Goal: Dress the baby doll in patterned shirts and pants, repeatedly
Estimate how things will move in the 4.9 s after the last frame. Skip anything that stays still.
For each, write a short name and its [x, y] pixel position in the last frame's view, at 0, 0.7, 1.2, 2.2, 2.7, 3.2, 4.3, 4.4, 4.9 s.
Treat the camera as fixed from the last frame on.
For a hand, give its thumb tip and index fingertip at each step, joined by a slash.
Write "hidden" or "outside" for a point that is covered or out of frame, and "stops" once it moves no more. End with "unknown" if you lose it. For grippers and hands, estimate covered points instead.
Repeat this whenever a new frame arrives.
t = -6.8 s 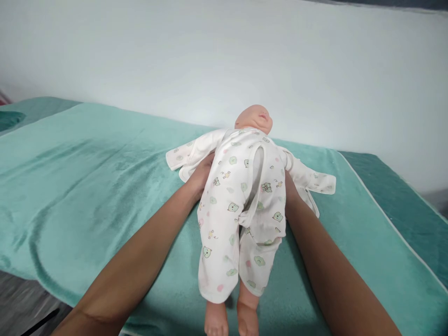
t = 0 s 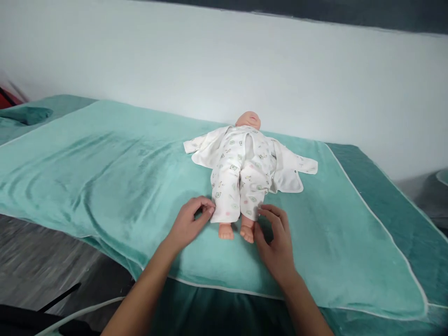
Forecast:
white patterned baby pants: [240, 177] [243, 191] [241, 197] [245, 199] [243, 196] [244, 192] [246, 186] [246, 188] [247, 190]
left hand: [213, 208]/[214, 211] [215, 217]/[218, 214] [220, 232]/[224, 236] [214, 235]/[215, 240] [201, 199]/[205, 204] [227, 176]/[232, 174] [232, 169]/[231, 170] [231, 173]/[227, 177] [219, 178]/[216, 187]
right hand: [258, 224]/[256, 210] [267, 236]/[262, 234] [233, 245]/[235, 232] [270, 254]/[265, 255] [270, 232]/[268, 238] [267, 188]/[259, 182] unknown

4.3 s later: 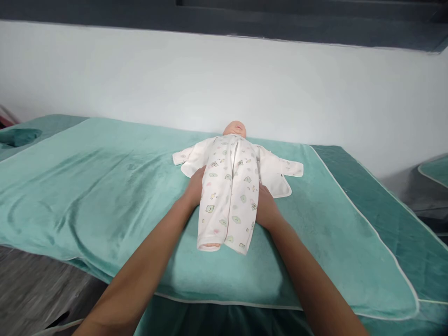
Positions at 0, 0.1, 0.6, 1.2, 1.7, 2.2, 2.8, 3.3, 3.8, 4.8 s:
white patterned baby pants: [230, 194] [230, 196] [230, 199] [225, 204] stops
white patterned baby shirt: [235, 144] [235, 144] [235, 144] [233, 151] [233, 154] [232, 154] [228, 161] [230, 164] [233, 170] [231, 169]
left hand: [219, 177]/[219, 178] [218, 182]/[215, 185] [207, 187]/[205, 196] [187, 176]/[188, 173] [186, 174]/[181, 169] [189, 169]/[184, 162] [232, 182]/[244, 182] [219, 166]/[219, 182] [227, 135]/[227, 139] [227, 136]/[224, 140]

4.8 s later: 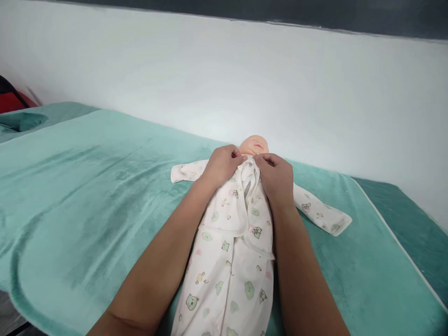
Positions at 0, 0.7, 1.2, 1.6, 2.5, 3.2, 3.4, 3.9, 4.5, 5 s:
left hand: [245, 157]/[240, 161] [248, 156]/[251, 159] [250, 157]/[250, 161] [249, 158]/[248, 162] [244, 159]/[253, 158] [243, 161]/[251, 162] [242, 159]/[252, 160] [242, 171]/[251, 171] [248, 175]/[247, 173] [253, 168]/[250, 173]
right hand: [257, 157]/[254, 159] [257, 158]/[253, 159] [259, 161]/[251, 159] [254, 163]/[249, 163] [259, 164]/[254, 159] [264, 164]/[251, 163] [262, 169]/[248, 163] [251, 183]/[255, 180] [258, 173]/[258, 175] [257, 171]/[259, 173]

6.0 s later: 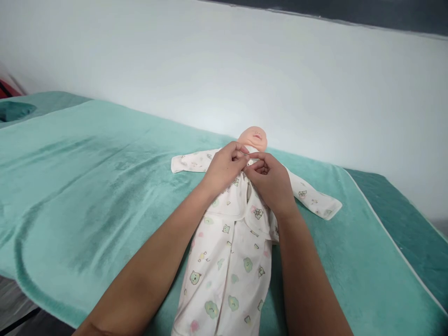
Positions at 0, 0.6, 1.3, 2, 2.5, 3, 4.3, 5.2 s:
left hand: [250, 157]/[249, 154] [249, 178]/[245, 181] [254, 178]/[248, 181] [255, 182]/[247, 182] [256, 188]/[249, 182] [240, 186]/[248, 181] [247, 185]/[248, 180] [245, 185]/[245, 178]
right hand: [247, 168]/[246, 158] [246, 183]/[262, 197] [256, 183]/[261, 193] [255, 176]/[257, 188] [255, 174]/[258, 183] [255, 174]/[257, 181] [254, 178]/[258, 186] [250, 179]/[257, 186]

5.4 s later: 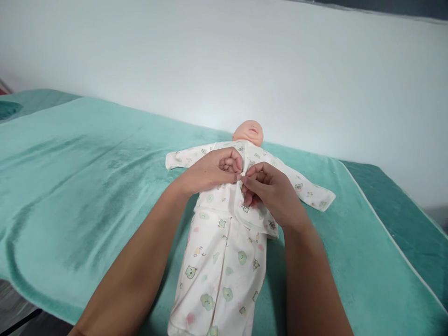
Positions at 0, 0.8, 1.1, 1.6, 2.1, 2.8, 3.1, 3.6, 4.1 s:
left hand: [240, 179]/[239, 170] [245, 180]/[240, 178] [245, 179]/[239, 177] [244, 179]/[242, 175] [243, 181]/[245, 178] [243, 180]/[244, 176] [242, 181]/[246, 175] [245, 168]/[238, 176] [238, 156]/[255, 148]
right hand: [240, 176]/[248, 179] [245, 179]/[247, 183] [246, 178]/[247, 184] [245, 178]/[247, 181] [245, 177]/[246, 178] [245, 176]/[246, 179] [243, 176]/[246, 178] [245, 174]/[250, 182] [255, 163]/[251, 156]

